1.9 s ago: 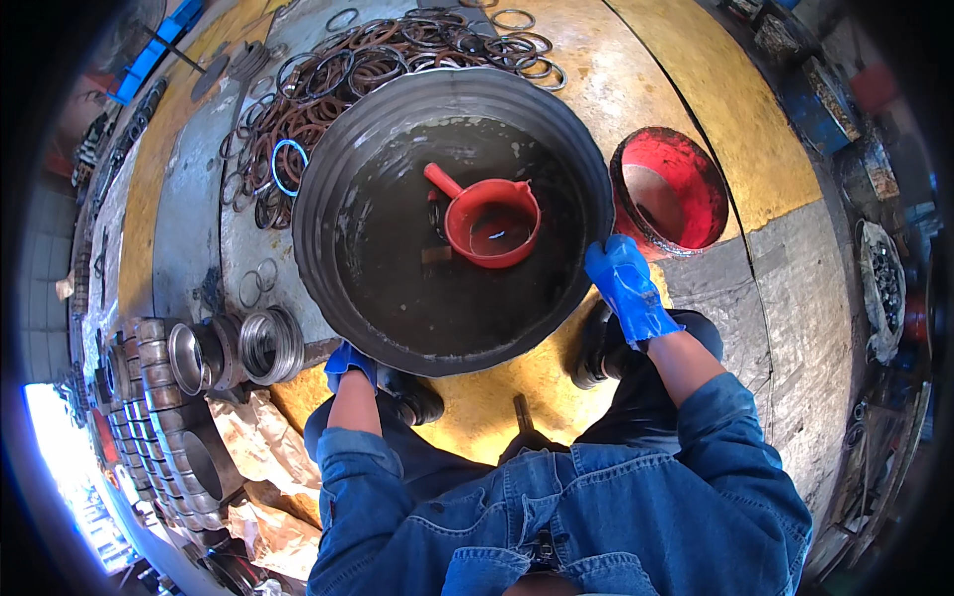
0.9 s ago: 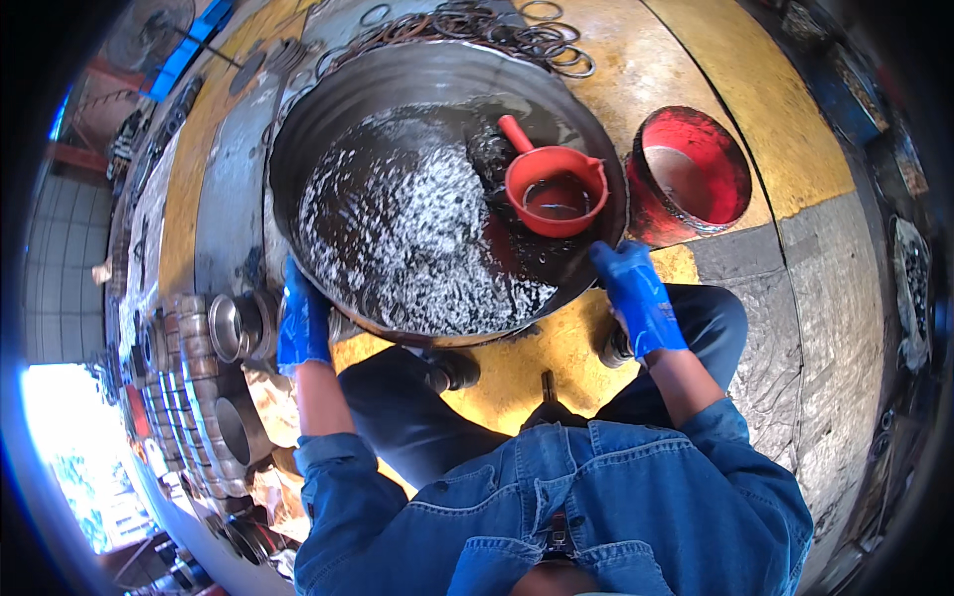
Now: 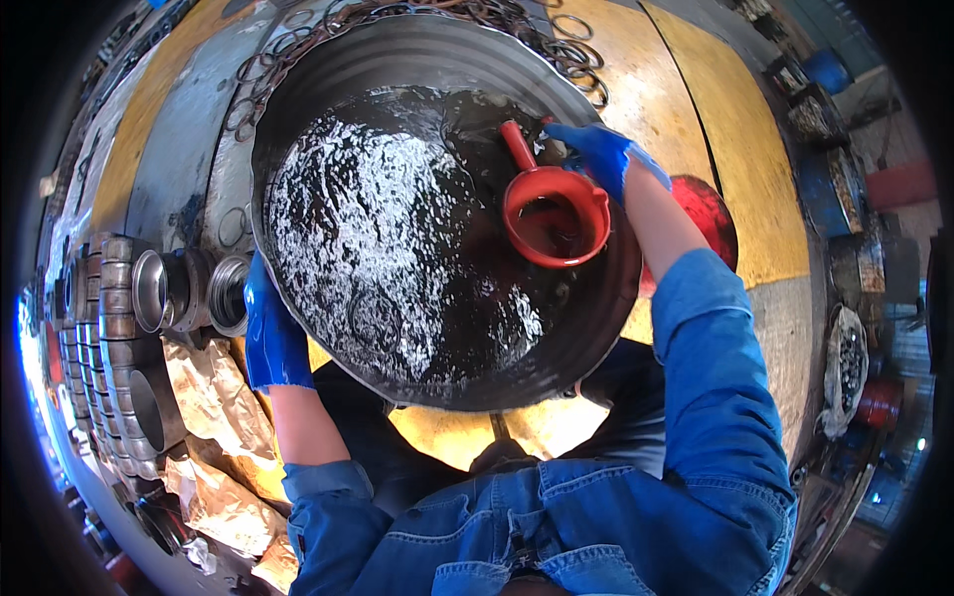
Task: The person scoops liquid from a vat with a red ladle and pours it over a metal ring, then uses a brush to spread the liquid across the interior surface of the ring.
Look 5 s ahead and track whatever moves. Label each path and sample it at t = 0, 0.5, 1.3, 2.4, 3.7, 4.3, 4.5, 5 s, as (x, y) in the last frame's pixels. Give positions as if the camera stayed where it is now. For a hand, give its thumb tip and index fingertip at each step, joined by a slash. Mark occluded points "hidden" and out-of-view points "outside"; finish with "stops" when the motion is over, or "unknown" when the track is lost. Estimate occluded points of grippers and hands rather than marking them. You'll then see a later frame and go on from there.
large round metal vat: (444, 212) (430, 242) (439, 241) hidden (448, 236) (445, 231) (442, 233) (450, 216)
paintbrush with red-tipped black handle: (553, 146) (541, 154) (289, 161) (315, 228) (550, 256) (536, 241) (458, 321) (523, 214)
left hand: (270, 240)/(293, 227) (256, 258)/(282, 241) (253, 227)/(277, 215) unknown
right hand: (560, 141)/(563, 143) (521, 141)/(514, 145) (280, 189)/(296, 183) (363, 221)/(346, 212) (547, 250)/(549, 245) (529, 239)/(526, 240) (477, 313)/(465, 311) (524, 217)/(530, 215)

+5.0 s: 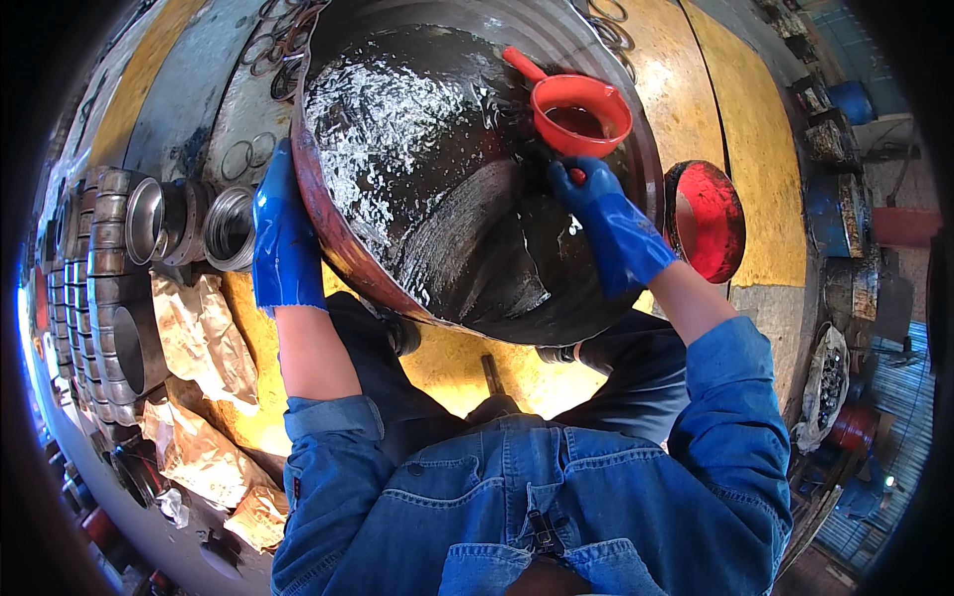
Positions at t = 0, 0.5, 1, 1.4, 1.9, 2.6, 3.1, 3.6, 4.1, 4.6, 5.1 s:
paintbrush with red-tipped black handle: (549, 170) (470, 171) (440, 207) (489, 124) (356, 195) (510, 115) (383, 96) (490, 85) (435, 64) (432, 46) (486, 55)
left hand: (284, 144)/(312, 139) (285, 147)/(314, 144) (285, 149)/(313, 146) (286, 147)/(314, 141) (280, 151)/(304, 144) (285, 146)/(315, 135) (273, 162)/(302, 150) (281, 152)/(310, 151) (282, 149)/(310, 146) (266, 164)/(301, 151) (280, 151)/(311, 145)
right hand: (551, 171)/(556, 172) (484, 161)/(478, 163) (467, 185)/(458, 197) (493, 107)/(500, 116) (358, 180)/(359, 194) (503, 133)/(514, 134) (392, 98)/(388, 91) (484, 78)/(493, 78) (432, 54)/(435, 54) (428, 47)/(428, 45) (490, 45)/(488, 40)

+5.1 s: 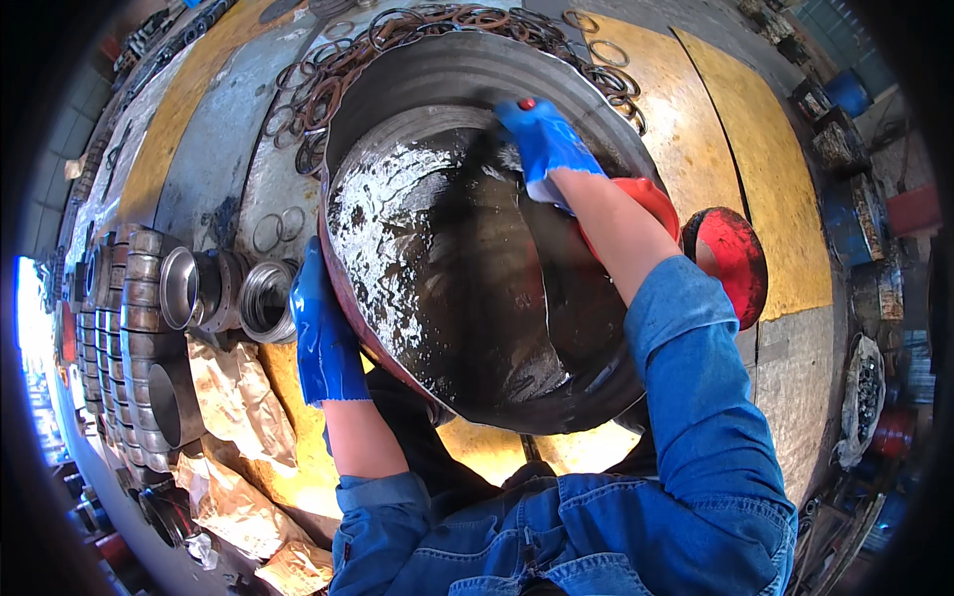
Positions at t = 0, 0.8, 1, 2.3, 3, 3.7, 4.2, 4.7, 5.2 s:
large round metal vat: (499, 231) (490, 234) (497, 231) (504, 226) (503, 238) (499, 235) (489, 230) (493, 251) (498, 250)
paintbrush with red-tipped black handle: (501, 131) (475, 137) (388, 143) (558, 198) (517, 261) (484, 314) (403, 293) (571, 334) (404, 302)
left hand: (312, 238)/(341, 230) (313, 240)/(339, 240) (311, 239)/(337, 237) (318, 228)/(346, 227) (317, 229)/(343, 220) (318, 224)/(345, 218) (302, 225)/(328, 218) (313, 233)/(345, 225) (320, 217)/(352, 215)
right hand: (504, 121)/(501, 115) (500, 113)/(493, 120) (391, 132)/(374, 129) (550, 180)/(562, 194) (519, 244)/(529, 256) (496, 297)/(496, 302) (451, 295)/(413, 268) (574, 330)/(579, 323) (427, 305)/(409, 293)

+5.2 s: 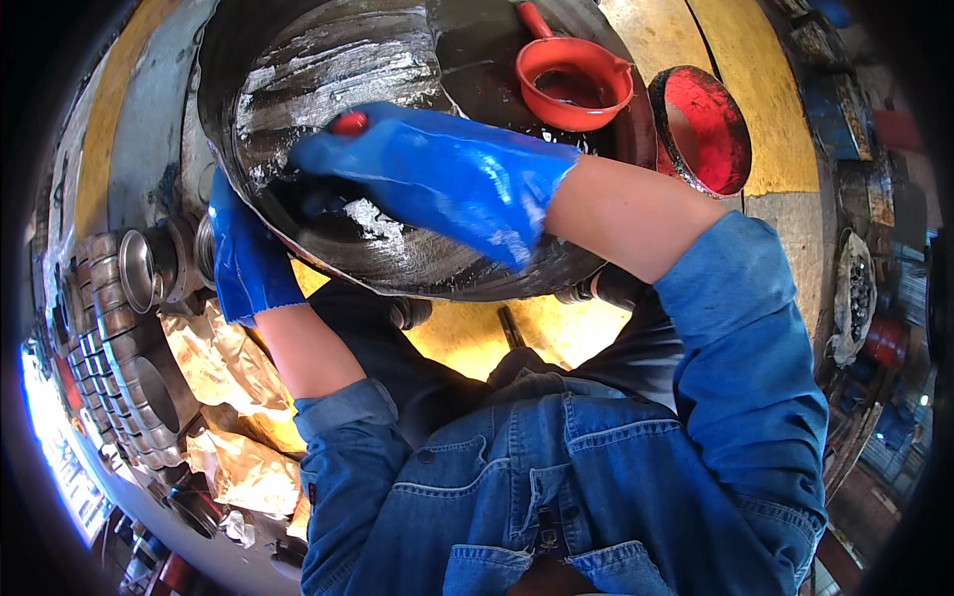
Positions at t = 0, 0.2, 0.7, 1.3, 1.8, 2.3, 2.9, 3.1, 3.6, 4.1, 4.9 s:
large round metal vat: (429, 122) (416, 135) (418, 137) (425, 129) (426, 131) (427, 130) (427, 118) (417, 110) stops
paintbrush with red-tipped black handle: (310, 188) (416, 244) (568, 162) (424, 255) (431, 260) (417, 253) (402, 205) (461, 79) (543, 123) (521, 107) (379, 81)
left hand: (230, 140)/(265, 128) (224, 151)/(258, 137) (223, 150)/(256, 135) (228, 152)/(260, 135) (227, 158)/(257, 139) (226, 158)/(255, 138) (230, 161)/(258, 149) (225, 160)/(258, 149) (226, 162)/(257, 155) (227, 154)/(258, 145) (225, 166)/(258, 156)
right hand: (333, 183)/(316, 178) (427, 235)/(411, 241) (579, 177)/(562, 162) (449, 234)/(439, 230) (460, 237)/(446, 230) (431, 247)/(416, 233) (394, 188)/(387, 186) (449, 67)/(455, 72) (544, 105)/(554, 108) (518, 89)/(527, 93) (375, 48)/(369, 53)

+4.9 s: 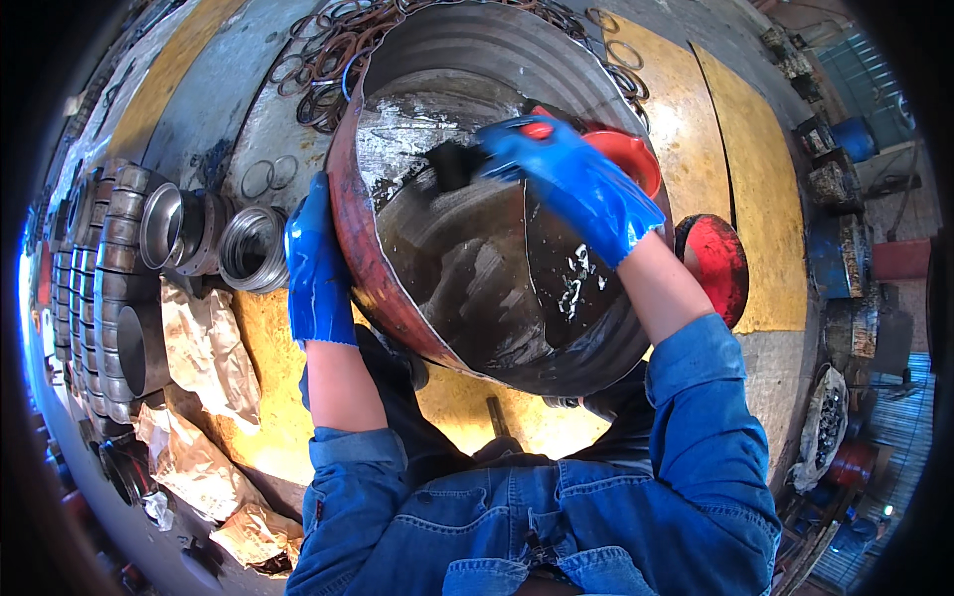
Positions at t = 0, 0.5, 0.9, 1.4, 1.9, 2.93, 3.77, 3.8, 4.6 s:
large round metal vat: (498, 197) (502, 198) (502, 202) (500, 197) (507, 192) (508, 192) (507, 200) (507, 200) (517, 191)
red plastic ladle: (623, 161) (623, 161) (623, 161) (623, 161) (600, 201) (605, 223) (606, 203) (609, 205) (646, 209)
paintbrush with red-tipped black handle: (468, 159) (493, 128) (464, 99) (414, 159) (534, 200) stops
left hand: (315, 175)/(344, 180) (320, 175)/(345, 179) (320, 174)/(345, 180) (315, 177)/(345, 179) (320, 171)/(345, 174) (322, 167)/(347, 167) (319, 166)/(352, 163) stops
right hand: (495, 141)/(483, 139) (504, 109)/(499, 111) (494, 76)/(479, 76) (436, 172)/(439, 129) (594, 259)/(597, 236) (672, 257)/(675, 238) (651, 223)/(656, 225) (652, 224)/(657, 228) (649, 284)/(643, 273)

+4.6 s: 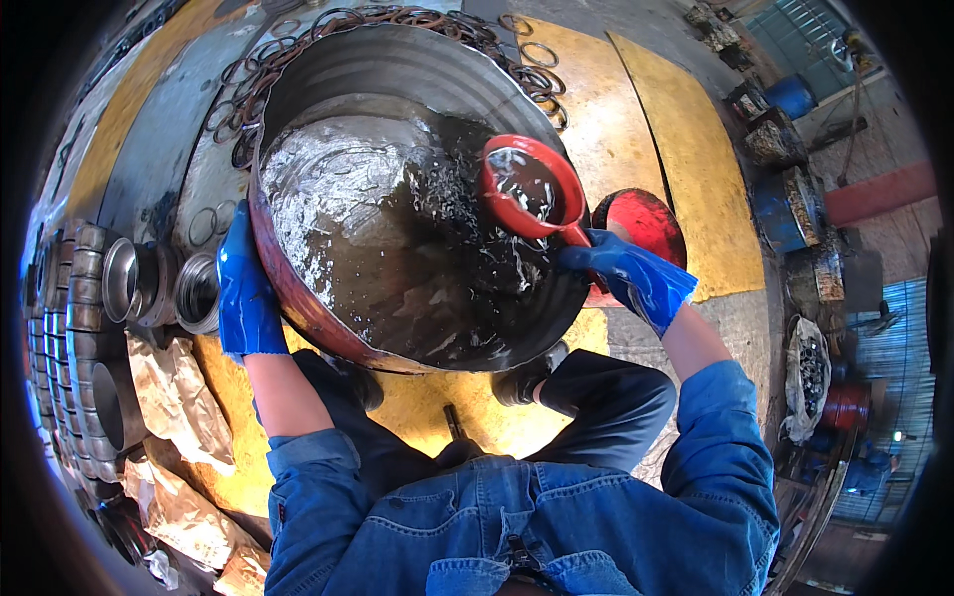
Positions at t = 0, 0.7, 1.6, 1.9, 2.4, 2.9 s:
red plastic ladle: (531, 186) (666, 249) (624, 169) (526, 221) (501, 187) (499, 162)
right hand: (562, 261)/(556, 253) (673, 273)/(666, 277) (639, 233)/(635, 223) (593, 231)/(590, 211) (552, 196)/(565, 195) (547, 167)/(563, 174)

